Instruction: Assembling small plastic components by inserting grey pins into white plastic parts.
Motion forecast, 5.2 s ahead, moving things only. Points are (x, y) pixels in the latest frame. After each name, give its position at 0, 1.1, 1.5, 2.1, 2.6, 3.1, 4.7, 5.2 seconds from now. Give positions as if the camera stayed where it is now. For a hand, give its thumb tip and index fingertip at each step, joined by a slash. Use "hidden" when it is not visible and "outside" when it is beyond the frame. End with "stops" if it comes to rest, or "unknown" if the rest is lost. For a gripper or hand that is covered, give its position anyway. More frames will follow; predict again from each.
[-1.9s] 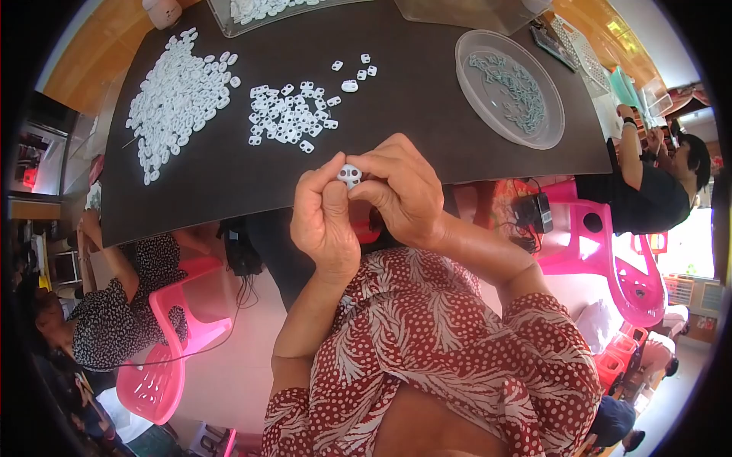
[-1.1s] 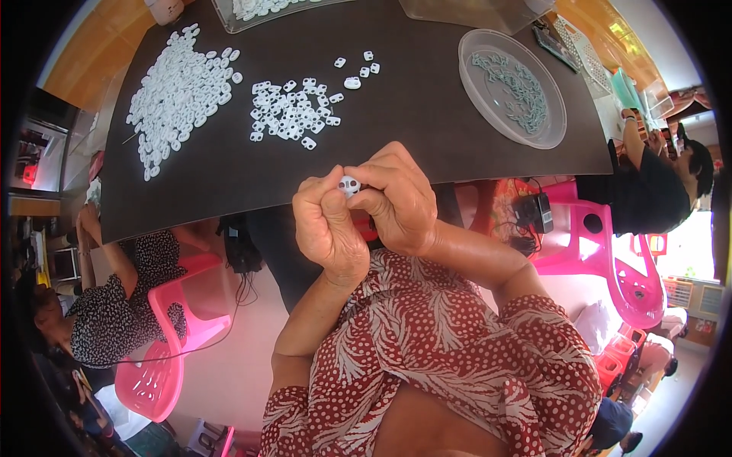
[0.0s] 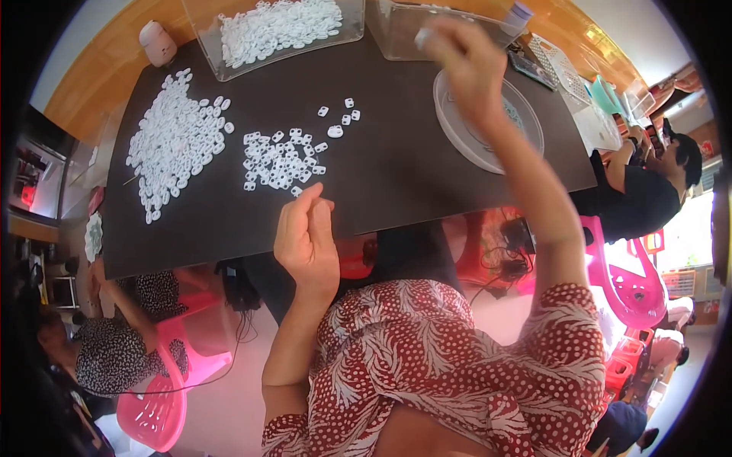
white oval plastic shell: (335, 131) (333, 153) (352, 162) (354, 198) (354, 198) hidden hidden hidden
white two-hole plastic insert: hidden hidden hidden (346, 162) (344, 168) hidden (312, 216) (325, 213)
small grey pin: hidden hidden hidden hidden hidden hidden (331, 193) (335, 210)
left hand: (321, 204)/(317, 186) (329, 176)/(320, 163) (353, 172)/(342, 159) (339, 177)/(336, 160) (345, 173)/(341, 161) (255, 159)/(235, 136) (311, 216)/(313, 211) (324, 214)/(326, 208)
right hand: (429, 41)/(430, 35) (341, 151)/(347, 146) (357, 155)/(358, 157) (353, 159)/(349, 150) (359, 165)/(356, 158) (402, 103)/(403, 96) (339, 195)/(336, 181) (343, 210)/(340, 196)

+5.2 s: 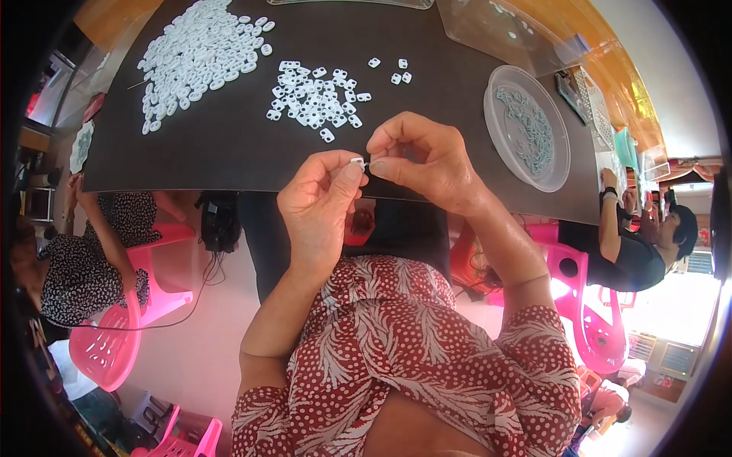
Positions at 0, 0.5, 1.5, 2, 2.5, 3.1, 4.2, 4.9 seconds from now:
white two-hole plastic insert: (357, 163) (355, 163) (355, 154) (369, 143) (389, 161) (369, 135) (289, 149) (322, 140)
white oval plastic shell: hidden hidden hidden hidden hidden hidden (282, 58) (340, 126)
small grey pin: (367, 163) (365, 165) (375, 151) (380, 144) (399, 163) (380, 137) (300, 145) (330, 138)
left hand: (356, 164)/(358, 159) (355, 167)/(357, 163) (356, 154)/(357, 151) (368, 143)/(370, 137) (385, 157)/(386, 155) (366, 135)/(369, 134) (286, 148)/(292, 145) (321, 143)/(322, 128)
right hand: (377, 166)/(377, 150) (373, 168)/(371, 151) (365, 155)/(366, 146) (427, 123)/(427, 115) (418, 89)/(419, 85) (375, 58)/(374, 54) (292, 64)/(297, 56) (352, 128)/(337, 112)

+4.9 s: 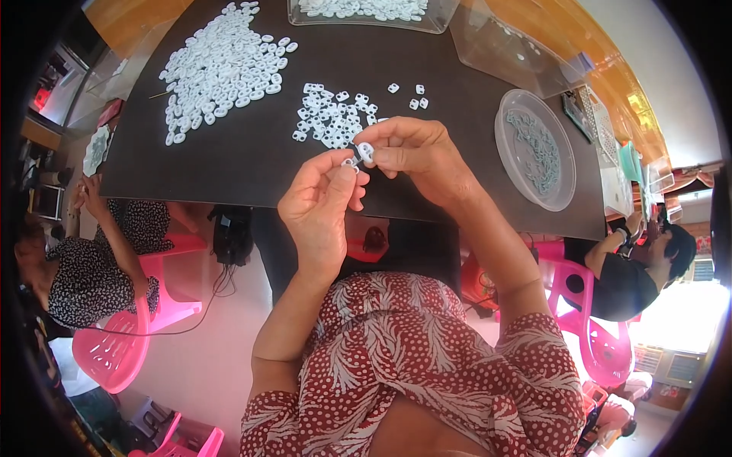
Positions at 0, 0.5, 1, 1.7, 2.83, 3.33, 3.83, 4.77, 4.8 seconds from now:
white two-hole plastic insert: (349, 165) (356, 167) (357, 169) (357, 172) (370, 170) (371, 167) (373, 173) (368, 179) (368, 180)
white oval plastic shell: (365, 151) (373, 155) (375, 157) (373, 161) (372, 168) (374, 167) (374, 173) (369, 180) (369, 180)
left hand: (349, 168)/(349, 153) (356, 169)/(356, 156) (360, 173)/(358, 159) (360, 176)/(360, 163) (367, 171)/(368, 161) (362, 167)/(365, 156) (366, 175)/(366, 159) (355, 184)/(359, 168) (354, 184)/(358, 168)
right hand: (377, 153)/(362, 138) (384, 158)/(369, 143) (384, 160)/(371, 148) (383, 166)/(371, 153) (382, 170)/(376, 166) (380, 184)/(374, 162) (379, 187)/(378, 165) (375, 193)/(376, 166) (375, 193)/(376, 167)

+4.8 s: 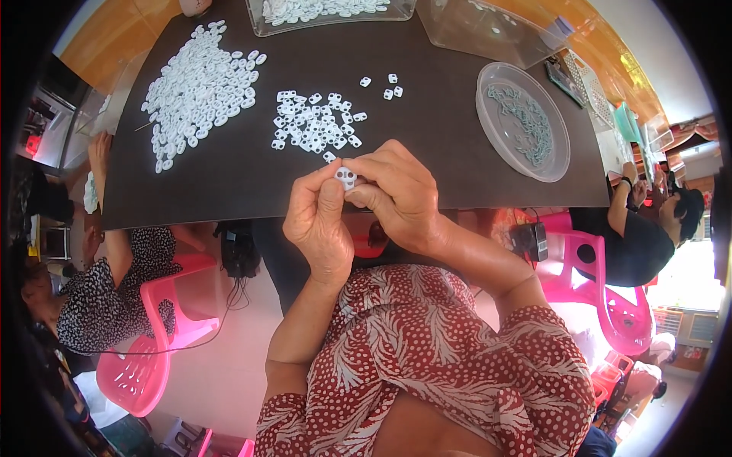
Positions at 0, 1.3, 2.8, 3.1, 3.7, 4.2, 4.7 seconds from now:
large clear plastic bin: (329, 10) (329, 10) (329, 10) (329, 10) (329, 10) (329, 10) outside
batch of white oval plastic shells: (324, 8) (324, 8) (324, 8) (324, 8) (324, 8) (324, 8) outside
white two-hole plastic insert: (392, 78) (392, 78) hidden (364, 84) hidden hidden hidden
left hand: (331, 183)/(335, 167) (339, 184)/(346, 165) (390, 155)/(397, 120) (381, 123)/(379, 100) (375, 138)/(371, 110) (258, 16)/(233, 17) outside/(245, 8)
right hand: (355, 189)/(351, 163) (363, 180)/(362, 169) (394, 60)/(389, 59) (396, 73)/(394, 72) (389, 74)/(388, 73) outside outside

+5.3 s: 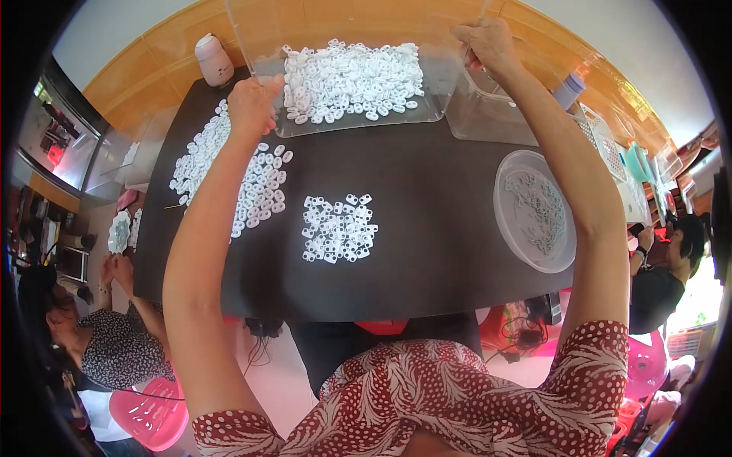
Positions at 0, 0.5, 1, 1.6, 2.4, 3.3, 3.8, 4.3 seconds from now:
large clear plastic bin: (349, 57) (353, 61) (353, 68) (359, 64) (363, 74) (336, 45) (339, 40) (338, 68)
batch of white oval plastic shells: (351, 81) (350, 109) (371, 143) (378, 156) stops
left hand: (282, 76)/(277, 89) (284, 101)/(275, 127) (284, 104)/(274, 132) (280, 101)/(272, 111) (280, 138)/(264, 134) (255, 79)/(241, 79) (257, 70)/(256, 72) (275, 73)/(264, 72)
right hand: (453, 30)/(456, 37) (454, 41)/(452, 42) (465, 45)/(472, 64) (471, 40)/(468, 35) (501, 62)/(493, 57) (467, 12)/(462, 13) (419, 7)/(423, 10) (416, 10)/(424, 14)

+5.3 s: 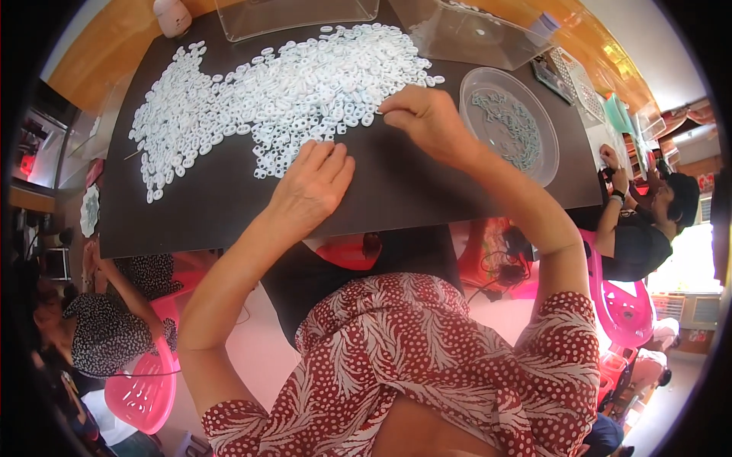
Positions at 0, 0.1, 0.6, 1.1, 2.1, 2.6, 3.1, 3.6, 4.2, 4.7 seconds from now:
white two-hole plastic insert: hidden hidden hidden hidden hidden (346, 175) (363, 181) (363, 185) (355, 174) (356, 186)
small grey pin: hidden hidden hidden hidden hidden hidden hidden hidden (383, 171) (364, 188)
left hand: (339, 185)/(351, 158) (336, 184)/(348, 158) (320, 178)/(326, 165) (328, 174)/(330, 160) (327, 180)/(321, 167) (343, 172)/(343, 169) (359, 178)/(357, 176) (360, 180)/(360, 177) (356, 177)/(357, 168) (358, 189)/(360, 181)
right hand: (391, 115)/(387, 110) (384, 122)/(379, 114) (381, 134)/(376, 125) (351, 133)/(356, 132) (347, 158)/(343, 145) (367, 174)/(364, 161) (501, 121)/(497, 118) (496, 121)/(496, 123) (394, 174)/(392, 166) (372, 185)/(370, 178)

